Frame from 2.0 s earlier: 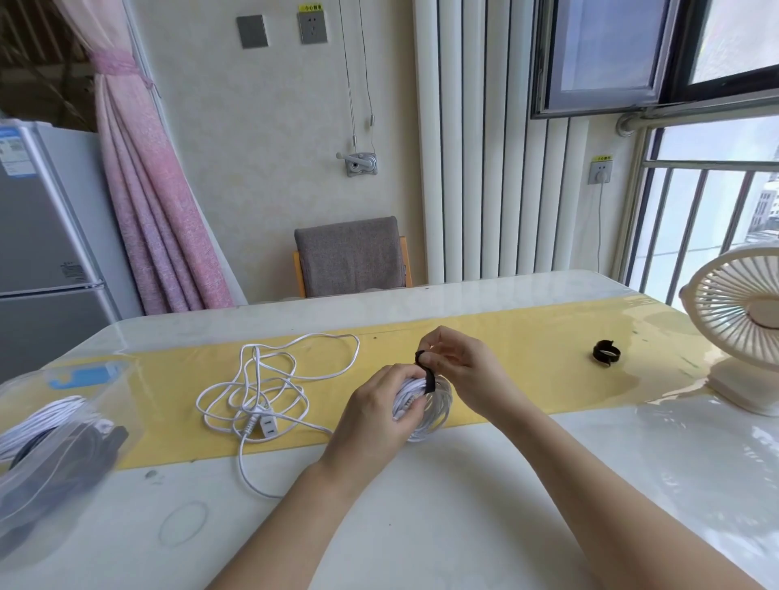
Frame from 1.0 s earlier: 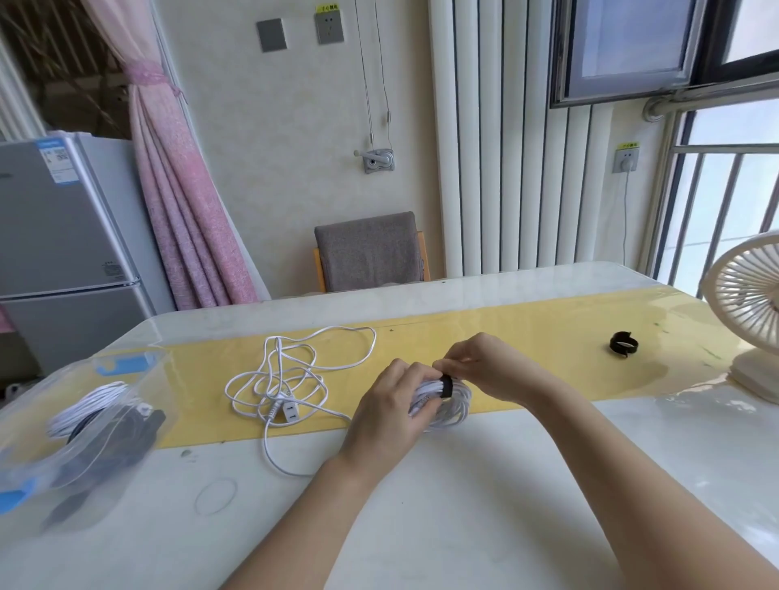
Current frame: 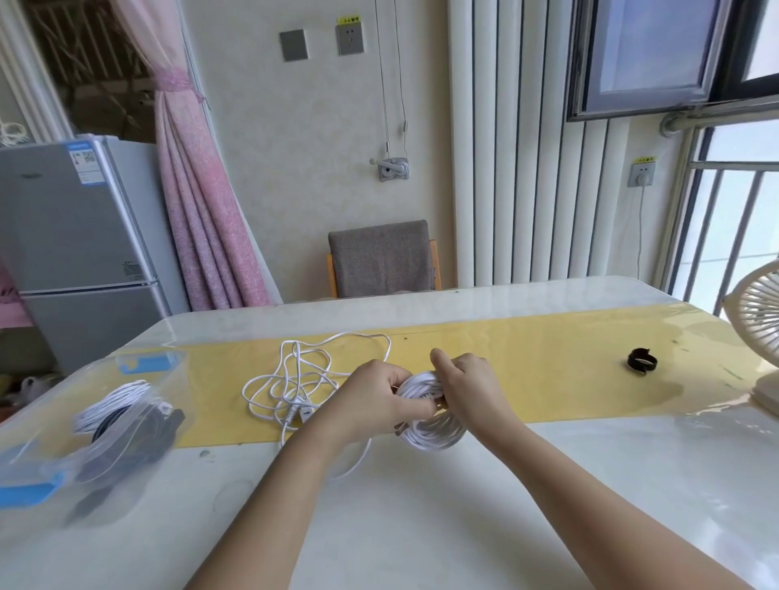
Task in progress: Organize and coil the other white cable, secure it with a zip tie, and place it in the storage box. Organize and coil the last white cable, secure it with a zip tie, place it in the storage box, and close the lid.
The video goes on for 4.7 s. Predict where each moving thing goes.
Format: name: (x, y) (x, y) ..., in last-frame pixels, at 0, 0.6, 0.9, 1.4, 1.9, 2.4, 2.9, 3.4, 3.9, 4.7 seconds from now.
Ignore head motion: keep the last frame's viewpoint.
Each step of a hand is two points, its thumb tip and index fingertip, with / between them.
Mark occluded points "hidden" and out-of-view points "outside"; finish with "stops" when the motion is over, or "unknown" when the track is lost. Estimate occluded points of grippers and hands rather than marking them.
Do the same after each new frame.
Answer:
coiled white cable with black tie: (430, 412) (111, 360) (70, 415) (91, 425) (75, 430) stops
white extension cord with plug: (299, 386) (299, 386) (299, 386) (299, 386) (328, 381) (369, 376) (351, 377) (382, 370) (351, 384) (354, 404)
left hand: (433, 410)/(414, 414) (111, 345)/(109, 361) (48, 405)/(49, 409) (35, 413)/(43, 405) (317, 433)/(331, 383) (330, 408)/(314, 428) (303, 333)/(316, 357) (392, 306)/(415, 371) (343, 305)/(319, 334) (309, 319)/(287, 347)
right hand: (437, 358)/(448, 396) (361, 403)/(372, 384) (359, 418)/(370, 409) (320, 483)/(320, 446) (393, 379)/(407, 397) (542, 352)/(544, 357) (368, 427)/(361, 424) (418, 326)/(419, 310) (340, 419)/(360, 416) (425, 360)/(470, 371)

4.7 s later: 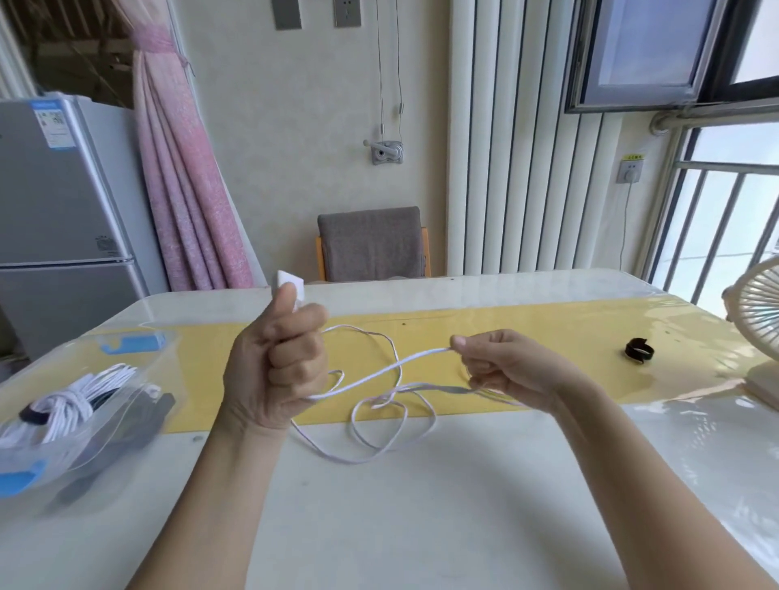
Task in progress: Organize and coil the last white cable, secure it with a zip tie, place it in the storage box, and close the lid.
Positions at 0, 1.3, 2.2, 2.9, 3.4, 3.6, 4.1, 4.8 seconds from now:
white extension cord with plug: (365, 389) (349, 395) (399, 384) (365, 392) (395, 387) (400, 387) (374, 396) (377, 401)
left hand: (330, 297)/(308, 327) (343, 318)/(344, 297) (401, 368)/(407, 404) (362, 304)/(384, 299) (397, 364)/(356, 401) (406, 362)/(399, 412) (374, 323)/(404, 355) (374, 370)/(341, 382)
right hand: (448, 344)/(488, 357) (360, 420)/(360, 451) (441, 330)/(425, 351) (377, 399)/(354, 419) (422, 346)/(435, 367) (428, 336)/(405, 348) (388, 362)/(382, 396) (418, 383)/(414, 380)

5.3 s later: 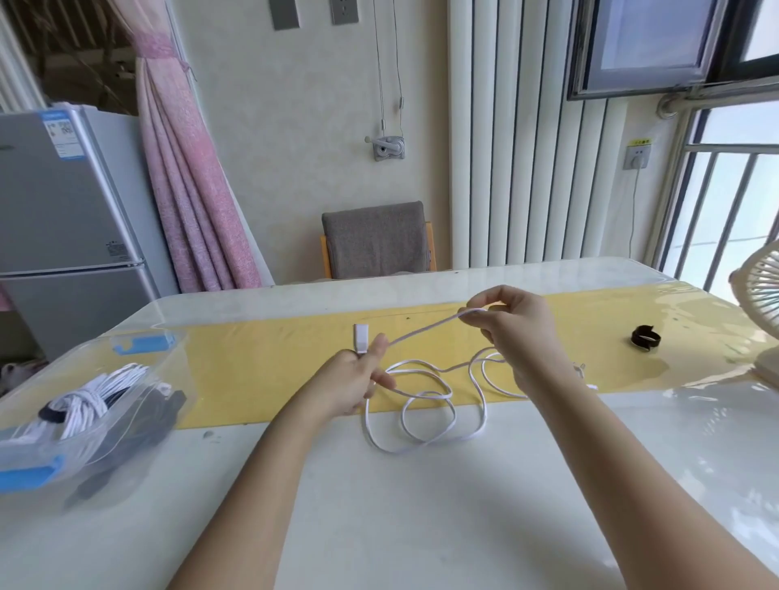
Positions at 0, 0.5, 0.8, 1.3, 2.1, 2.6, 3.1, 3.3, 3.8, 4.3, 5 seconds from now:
white extension cord with plug: (416, 392) (353, 380) (326, 400) (376, 381) (398, 393) (366, 389) (392, 390) (411, 383) (396, 375) (365, 388) (369, 397)
left hand: (388, 335)/(391, 389) (293, 310)/(315, 320) (285, 305)/(286, 301) (328, 291)/(328, 321) (361, 313)/(389, 359) (360, 307)/(354, 314) (369, 352)/(346, 384) (404, 391)/(376, 427) (346, 327)/(361, 367) (312, 302)/(335, 306) (359, 333)/(333, 363)
right hand: (460, 317)/(469, 314) (362, 381)/(355, 397) (355, 432)/(347, 447) (426, 361)/(469, 383) (390, 346)/(372, 364) (378, 405)/(364, 420) (457, 338)/(488, 366) (473, 326)/(481, 345) (443, 324)/(419, 343) (386, 399)/(360, 410) (441, 389)/(444, 397)

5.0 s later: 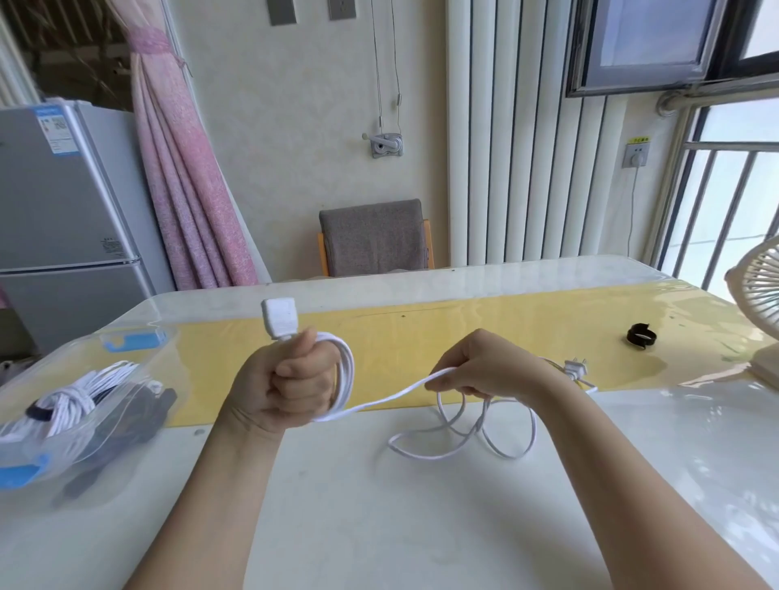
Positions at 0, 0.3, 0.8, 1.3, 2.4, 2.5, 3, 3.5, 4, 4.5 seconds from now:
white extension cord with plug: (359, 395) (411, 385) (370, 361) (336, 388) (395, 375) (393, 371) (369, 379) (319, 355) (363, 381) (393, 406)
left hand: (347, 330)/(320, 361) (409, 409)/(380, 442) (367, 354)/(359, 392) (342, 329)/(354, 333) (409, 366)/(411, 411) (410, 357)/(417, 403) (374, 331)/(384, 353) (299, 311)/(302, 312) (372, 347)/(346, 359) (417, 407)/(425, 449)
right hand: (433, 388)/(436, 396) (480, 322)/(455, 317) (431, 328)/(415, 339) (363, 427)/(349, 447) (467, 338)/(453, 343) (458, 334)/(444, 339) (394, 351)/(378, 353) (361, 370)/(357, 372) (399, 391)/(444, 401) (468, 333)/(468, 337)

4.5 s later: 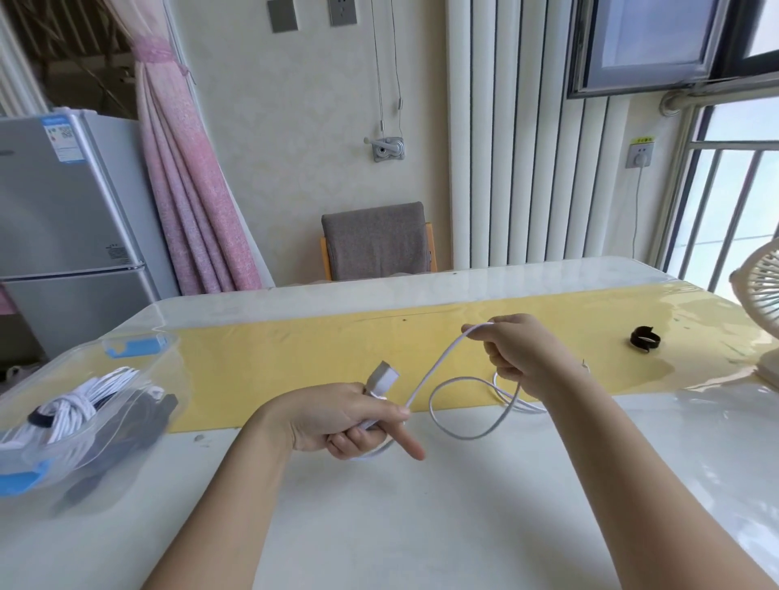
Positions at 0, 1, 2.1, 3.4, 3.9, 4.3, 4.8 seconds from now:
white extension cord with plug: (392, 411) (255, 360) (369, 383) (379, 408) (385, 383) (346, 366) (328, 347)
left hand: (414, 412)/(423, 455) (242, 328)/(243, 308) (393, 354)/(405, 373) (398, 380)/(406, 428) (397, 340)/(429, 384) (331, 317)/(359, 319) (315, 310)/(326, 301)
right hand: (467, 337)/(467, 342) (380, 414)/(376, 436) (409, 327)/(397, 356) (442, 384)/(452, 397) (457, 305)/(445, 321) (376, 416)/(352, 430) (412, 388)/(424, 409)

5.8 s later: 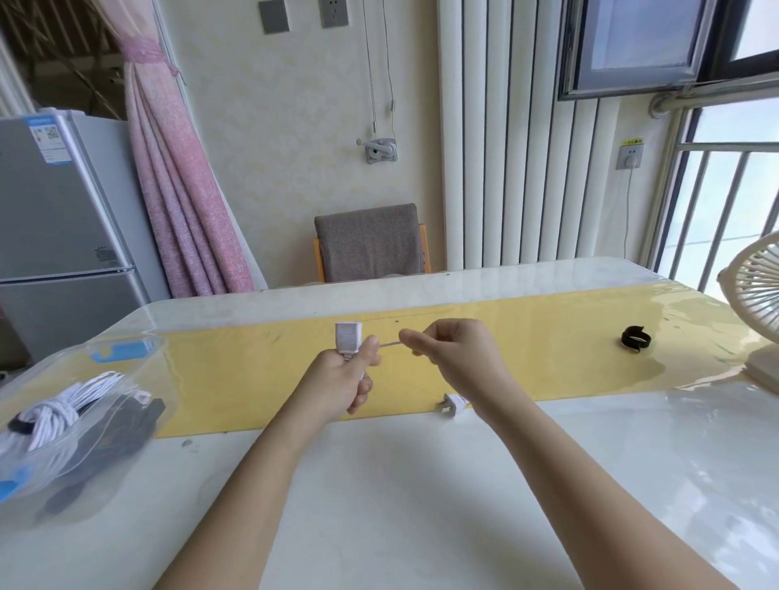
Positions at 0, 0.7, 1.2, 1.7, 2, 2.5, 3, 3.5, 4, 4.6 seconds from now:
white extension cord with plug: (357, 362) (346, 353) (315, 356) (309, 344) (304, 341) (358, 404) (368, 392) (360, 374) (376, 420) (395, 419)
left hand: (375, 336)/(384, 368) (363, 321)/(368, 352) (310, 314)/(338, 305) (301, 300)/(319, 300) (293, 296)/(305, 304) (401, 398)/(362, 426) (384, 335)/(390, 385) (369, 329)/(374, 355) (401, 375)/(429, 375) (418, 392)/(418, 386)
right hand: (403, 331)/(422, 357) (404, 308)/(378, 321) (363, 408)/(363, 431) (404, 388)/(427, 411) (391, 441)/(407, 460) (442, 361)/(428, 362) (380, 346)/(401, 383) (376, 344)/(406, 394) (386, 372)/(366, 378) (374, 364)/(362, 375)

